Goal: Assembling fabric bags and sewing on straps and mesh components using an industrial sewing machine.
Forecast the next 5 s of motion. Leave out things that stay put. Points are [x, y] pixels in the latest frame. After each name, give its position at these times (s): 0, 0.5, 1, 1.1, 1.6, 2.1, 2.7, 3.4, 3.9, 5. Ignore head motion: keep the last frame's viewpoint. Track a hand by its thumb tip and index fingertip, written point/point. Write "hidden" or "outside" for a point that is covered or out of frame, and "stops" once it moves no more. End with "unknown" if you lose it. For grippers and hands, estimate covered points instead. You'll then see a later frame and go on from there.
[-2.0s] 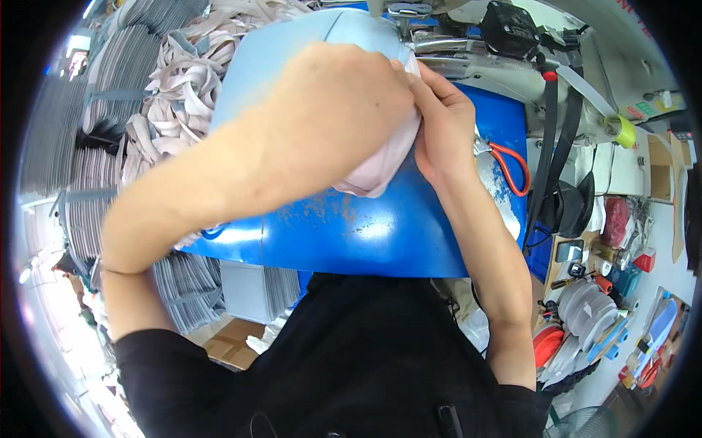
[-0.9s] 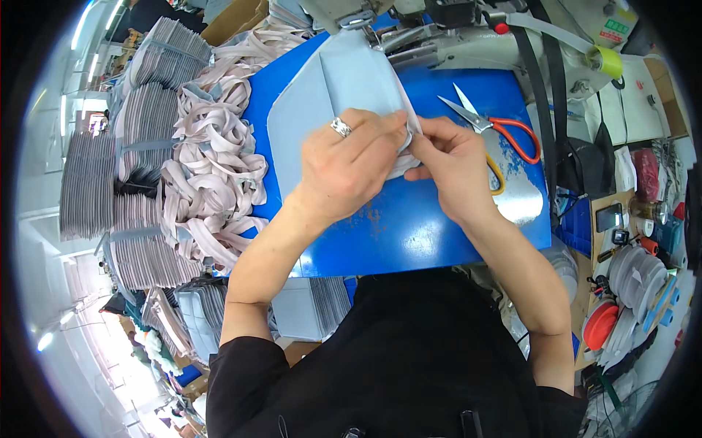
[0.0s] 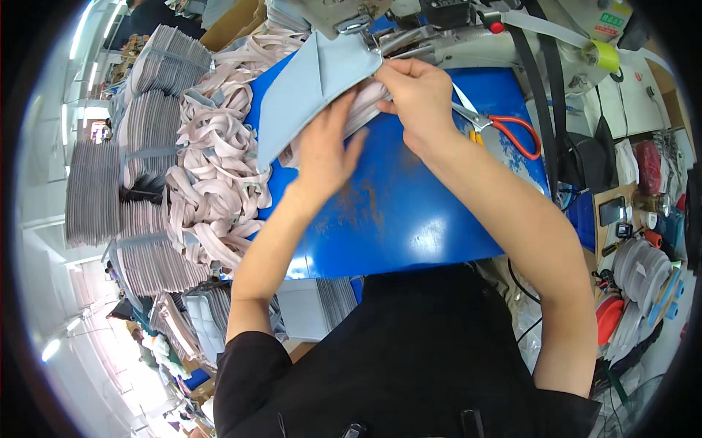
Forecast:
light blue fabric pouch with pink lining: [320, 90] [338, 131] [316, 127] [312, 129] [317, 130] [353, 138] [335, 129] [307, 66] [312, 76] [327, 82]
left hand: [364, 131]/[362, 89] [345, 113]/[363, 76] [302, 83]/[349, 60] [308, 81]/[349, 58] [377, 106]/[381, 79] [430, 189]/[424, 147] [421, 186]/[426, 166] [359, 89]/[375, 72] [315, 110]/[350, 71] [364, 132]/[357, 122]
right hand: [371, 63]/[376, 69] [381, 96]/[375, 83] [385, 87]/[377, 72] [383, 79]/[377, 69] [389, 79]/[384, 68] [433, 182]/[427, 150] [420, 156]/[406, 143] [381, 70]/[377, 68] [372, 77]/[375, 70] [381, 78]/[383, 70]

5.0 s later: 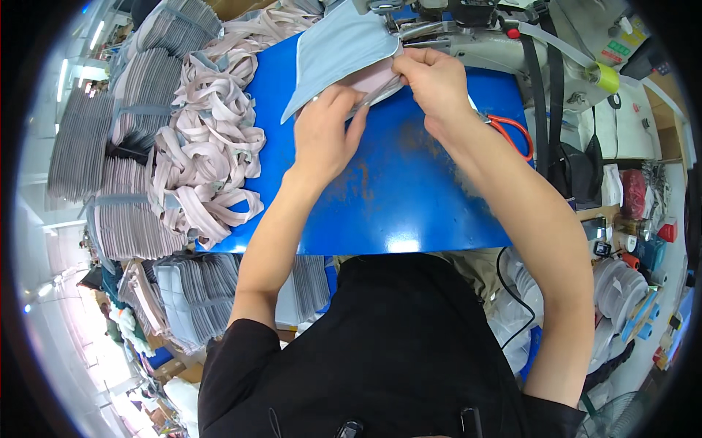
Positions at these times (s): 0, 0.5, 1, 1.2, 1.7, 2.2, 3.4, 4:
light blue fabric pouch with pink lining: [342, 57] [341, 63] [333, 63] [319, 62] [287, 72] [320, 95] [296, 63] [330, 55]
left hand: [369, 111]/[364, 99] [320, 80]/[373, 51] [319, 59]/[368, 50] [329, 55]/[368, 40] [374, 85]/[383, 58] [403, 74]/[399, 53] [393, 76]/[398, 64] [344, 74]/[388, 45]
right hand: [395, 62]/[397, 56] [381, 62]/[395, 58] [398, 79]/[394, 63] [396, 61]/[395, 57] [398, 61]/[396, 55] [400, 65]/[395, 56] [399, 63]/[391, 54] [382, 66]/[390, 54]

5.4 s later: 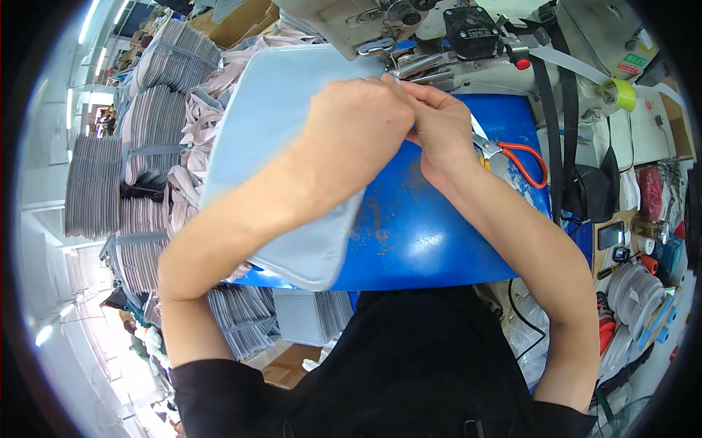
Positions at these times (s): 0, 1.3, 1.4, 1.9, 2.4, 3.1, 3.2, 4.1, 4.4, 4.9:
light blue fabric pouch with pink lining: [291, 153] [349, 155] [347, 153] [353, 152] [351, 158] [323, 110] [327, 105] [310, 155] [321, 157] [323, 155]
scissors with red and yellow handles: [505, 154] [505, 154] [505, 154] [505, 154] [505, 154] [505, 154] [505, 154] [505, 154] [481, 167] [396, 166]
left hand: [380, 114]/[387, 88] [273, 159]/[264, 138] [269, 154]/[263, 135] [280, 176]/[270, 149] [299, 199]/[280, 167] [267, 135]/[255, 112] [268, 131]/[257, 109] [286, 197]/[267, 181] [297, 196]/[280, 180] [300, 196]/[282, 177]
right hand: [392, 90]/[392, 90] [415, 101]/[399, 97] [432, 92]/[415, 92] [458, 108]/[450, 117] [418, 137]/[409, 121] [420, 101]/[408, 92] [477, 105]/[468, 80] unknown

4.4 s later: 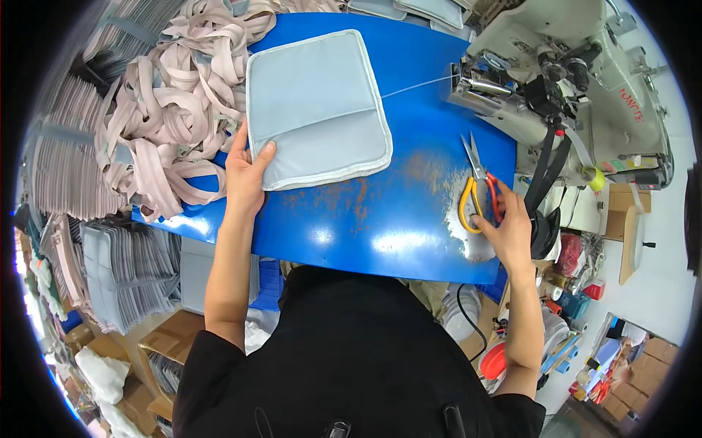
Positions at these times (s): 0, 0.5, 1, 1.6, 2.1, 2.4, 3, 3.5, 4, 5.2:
scissors with red and yellow handles: [480, 184] [422, 152] [439, 178] [447, 169] [448, 166] [451, 169] [460, 171] stops
pink zipper strap loop: hidden hidden hidden [108, 153] [83, 98] [100, 48] [345, 193] [315, 173] [335, 173] [365, 181]
left hand: [276, 141]/[256, 118] [280, 144]/[261, 116] [423, 43]/[413, 20] [111, 153]/[105, 147] unknown
right hand: [487, 217]/[509, 181] [412, 175]/[432, 140] [440, 189]/[457, 161] [461, 177]/[466, 154] [462, 177]/[468, 156] [458, 176]/[464, 157] [398, 74]/[351, 74] [402, 194]/[397, 155] [409, 194]/[402, 166] [366, 206]/[367, 198]

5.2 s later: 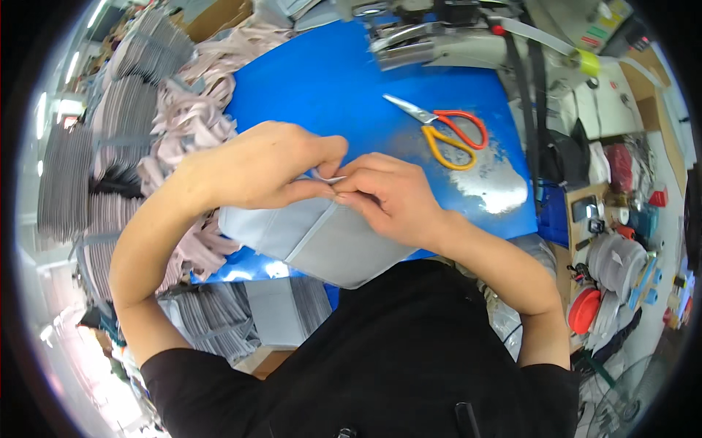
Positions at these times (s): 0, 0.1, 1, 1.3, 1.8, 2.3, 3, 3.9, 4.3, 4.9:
pink zipper strap loop: [332, 178] [319, 173] [290, 150] [286, 152] [273, 127] [353, 138] [349, 137] hidden hidden hidden
gray-blue fabric panel with mesh pocket: [318, 235] [328, 234] [324, 220] [322, 217] [315, 208] [335, 206] [330, 211] [340, 137] [340, 120] [333, 93]
left hand: [316, 197]/[311, 175] [310, 178]/[302, 163] [271, 140]/[256, 135] [270, 142]/[254, 136] [266, 117]/[250, 113] [315, 132]/[306, 127] [311, 126]/[298, 125] [341, 31]/[348, 22] [348, 19]/[355, 3] [346, 169]/[375, 118]
right hand: [345, 200]/[343, 192] [347, 196]/[347, 189] [366, 199]/[379, 187] [362, 196]/[356, 181] [353, 186]/[353, 173] [391, 184]/[388, 176] [386, 185]/[380, 172] [392, 80]/[384, 86] [391, 62]/[383, 68] [391, 60]/[380, 66]

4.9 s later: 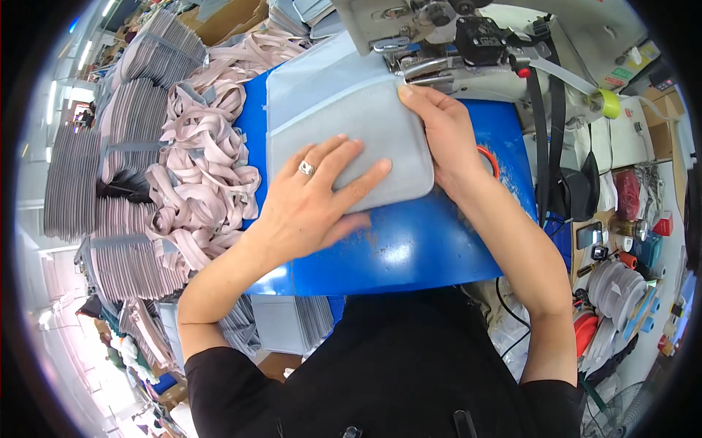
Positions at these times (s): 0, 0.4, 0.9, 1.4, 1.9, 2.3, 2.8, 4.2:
pink zipper strap loop: hidden [418, 195] [383, 152] [383, 136] [293, 103] [291, 97] stops
gray-blue fabric panel with mesh pocket: [346, 126] [333, 113] [311, 61] [285, 69] [360, 147] [350, 149] [362, 148] [315, 208]
left hand: [355, 207]/[387, 162] [325, 185]/[379, 148] [314, 93]/[376, 77] [332, 97]/[373, 77] [406, 131]/[403, 101] [306, 186]/[301, 161] [354, 62]/[346, 45] [422, 88]/[386, 53]
right hand: [407, 93]/[395, 96] [422, 158]/[410, 140] [400, 102]/[391, 96] [399, 100]/[391, 93] [406, 110]/[397, 96] [619, 102]/[635, 80] unknown

